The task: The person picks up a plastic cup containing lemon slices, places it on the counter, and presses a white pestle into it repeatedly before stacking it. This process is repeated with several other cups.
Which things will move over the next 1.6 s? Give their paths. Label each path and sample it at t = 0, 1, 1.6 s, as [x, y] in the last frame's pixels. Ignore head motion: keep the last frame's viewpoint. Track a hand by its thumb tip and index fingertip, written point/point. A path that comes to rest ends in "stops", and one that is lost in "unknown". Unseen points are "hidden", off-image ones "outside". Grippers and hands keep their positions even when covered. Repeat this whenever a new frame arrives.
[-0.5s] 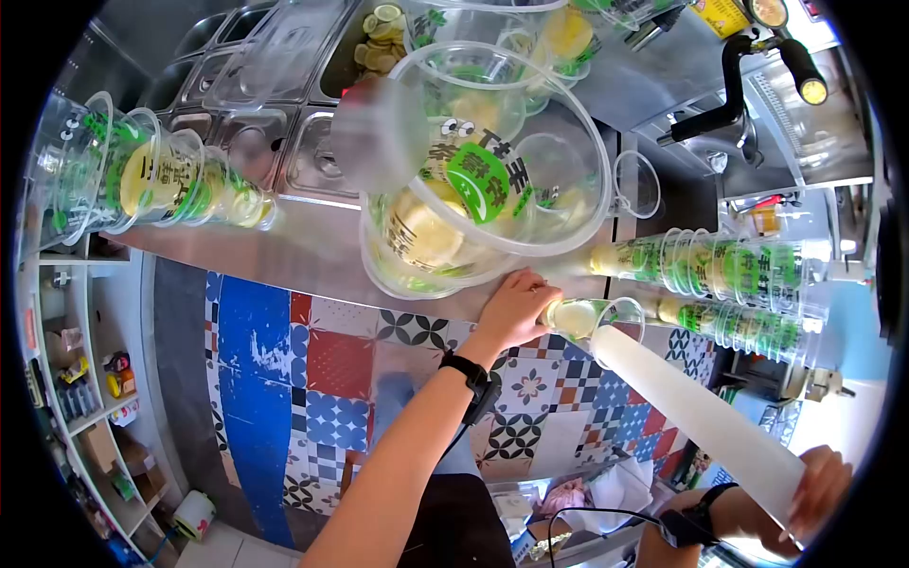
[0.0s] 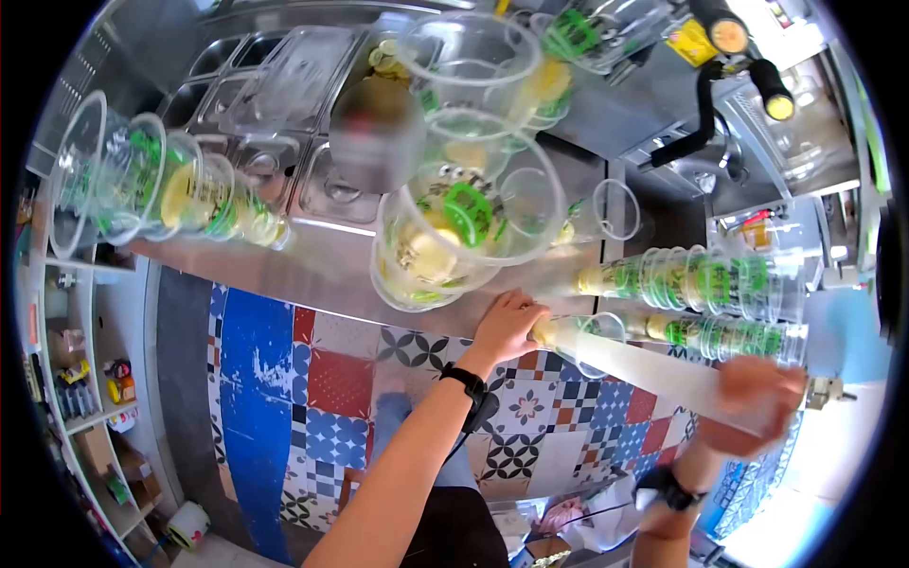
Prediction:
white pestle: [668, 376] [621, 361] [680, 384]
right hand: [794, 412]/[782, 375] [729, 379]/[717, 340] [790, 377]/[780, 325]

